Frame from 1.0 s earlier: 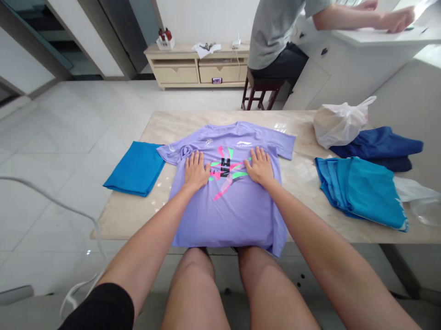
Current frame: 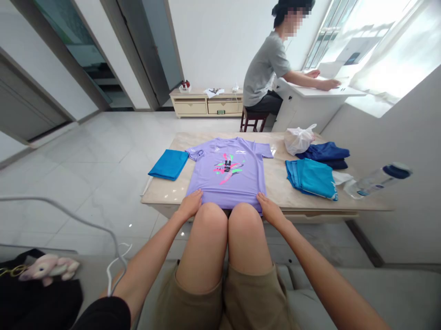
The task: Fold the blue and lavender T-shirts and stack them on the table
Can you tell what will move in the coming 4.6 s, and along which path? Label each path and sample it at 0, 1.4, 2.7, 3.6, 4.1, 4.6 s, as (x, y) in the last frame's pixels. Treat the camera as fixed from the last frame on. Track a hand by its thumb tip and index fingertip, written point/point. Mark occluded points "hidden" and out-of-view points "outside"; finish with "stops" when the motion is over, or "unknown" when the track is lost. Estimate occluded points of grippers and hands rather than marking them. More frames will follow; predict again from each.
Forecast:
lavender T-shirt: (227, 173) (228, 179) (230, 191) stops
left hand: (200, 200)/(204, 193) (211, 182)/(211, 178) (196, 179)/(194, 178) (211, 181)/(207, 181) (218, 184)/(215, 183) (214, 183)/(211, 183)
right hand: (265, 208)/(253, 197) (249, 181)/(248, 180) (267, 181)/(269, 181) (279, 178)/(280, 177) (273, 182)/(275, 187) unknown

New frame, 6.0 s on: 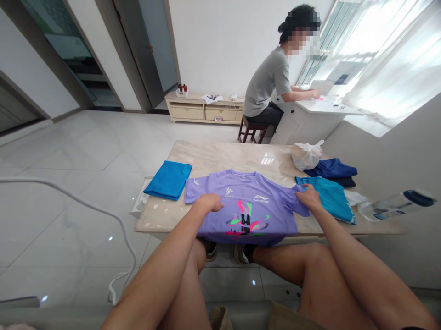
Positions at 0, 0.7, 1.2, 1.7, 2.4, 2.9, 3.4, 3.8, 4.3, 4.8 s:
left hand: (223, 205)/(218, 203) (221, 206)/(216, 202) (219, 206)/(215, 202) (217, 203)/(211, 200) (201, 191)/(196, 185) (202, 192)/(195, 188) (200, 190)/(192, 189) (201, 187)/(193, 188) stops
right hand: (296, 192)/(302, 185) (287, 187)/(292, 178) (293, 182)/(292, 183) unknown

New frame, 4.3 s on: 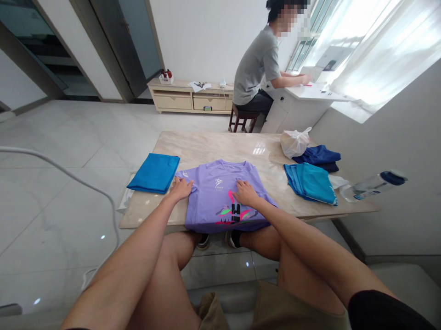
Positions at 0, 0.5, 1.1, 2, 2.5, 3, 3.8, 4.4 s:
lavender T-shirt: (227, 199) (229, 200) (228, 200) (228, 200) (227, 200) (229, 200) (237, 201) (234, 200)
right hand: (232, 192)/(235, 186) (249, 182)/(243, 176) (243, 174)/(245, 172) (237, 180)/(236, 177) (239, 173)/(240, 177) (242, 177)/(241, 180) (254, 181)/(252, 184) (249, 196)/(250, 192)

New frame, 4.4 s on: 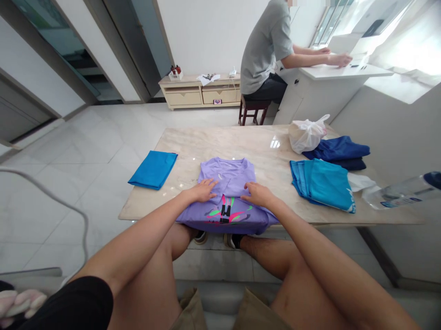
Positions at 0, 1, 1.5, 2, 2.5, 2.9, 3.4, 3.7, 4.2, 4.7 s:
lavender T-shirt: (227, 199) (224, 201) (221, 203) (220, 199) (220, 202) (221, 198) (224, 187) (222, 197) (213, 201) (218, 199)
left hand: (216, 196)/(217, 182) (209, 199)/(213, 187) (209, 199)/(212, 186) (207, 203)/(209, 183) (206, 196)/(206, 184) (211, 194)/(211, 181) (211, 174)/(211, 163) (209, 193)/(210, 181) (198, 203)/(200, 191) (198, 203)/(200, 190)
right hand: (243, 196)/(245, 191) (243, 189)/(241, 191) (236, 191)/(232, 187) (230, 193)/(231, 180) unknown

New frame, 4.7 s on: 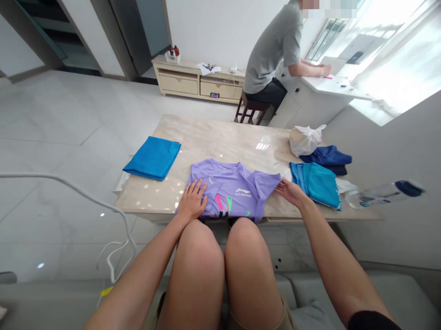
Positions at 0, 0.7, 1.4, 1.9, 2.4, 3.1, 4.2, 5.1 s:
lavender T-shirt: (226, 193) (230, 193) (228, 189) (230, 191) (230, 194) (229, 197) (233, 191) (234, 187)
left hand: (206, 197)/(207, 184) (207, 197)/(209, 183) (208, 179)/(208, 168) (209, 179)/(210, 168) (207, 194)/(208, 180) (206, 195)/(208, 180) (209, 186)/(211, 173) (211, 186)/(211, 174)

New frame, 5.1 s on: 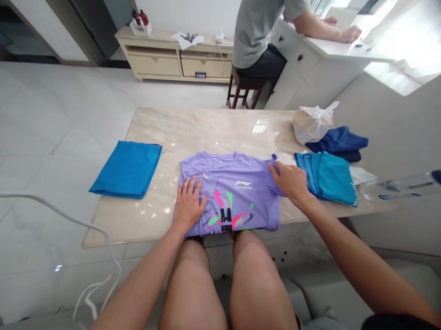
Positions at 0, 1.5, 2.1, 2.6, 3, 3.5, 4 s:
lavender T-shirt: (230, 196) (223, 195) (225, 191) (229, 199) (230, 206) stops
left hand: (203, 196)/(202, 180) (193, 163)/(187, 157) (191, 142)/(189, 139) (176, 190)/(171, 196) (171, 317)/(179, 276) outside outside
right hand: (269, 166)/(273, 173) (255, 161)/(256, 152) (252, 136)/(254, 135) (277, 186)/(273, 188) (314, 278)/(296, 255) outside outside/(301, 290)

